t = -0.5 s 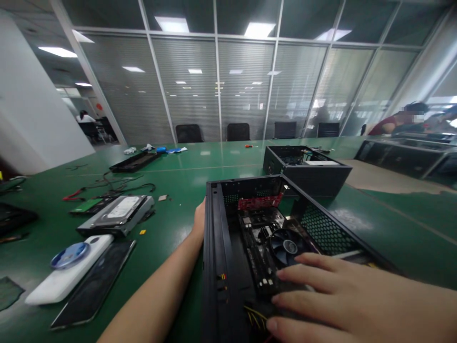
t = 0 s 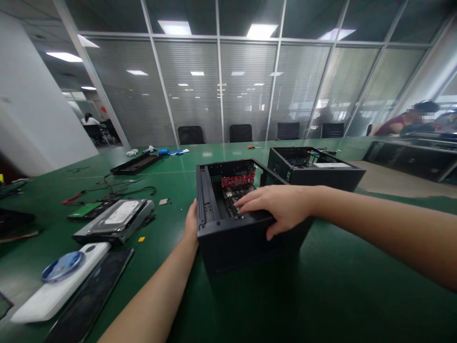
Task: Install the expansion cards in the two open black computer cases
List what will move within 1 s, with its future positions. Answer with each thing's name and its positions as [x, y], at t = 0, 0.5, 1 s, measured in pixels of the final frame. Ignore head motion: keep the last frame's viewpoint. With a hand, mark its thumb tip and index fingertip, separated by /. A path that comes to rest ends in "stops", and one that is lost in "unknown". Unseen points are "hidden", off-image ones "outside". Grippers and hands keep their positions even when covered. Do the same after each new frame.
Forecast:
open black computer case with red card: [246, 214] [227, 178] [223, 171]
right hand: [268, 239]/[239, 215] [233, 183]/[229, 158] [246, 159]/[252, 149]

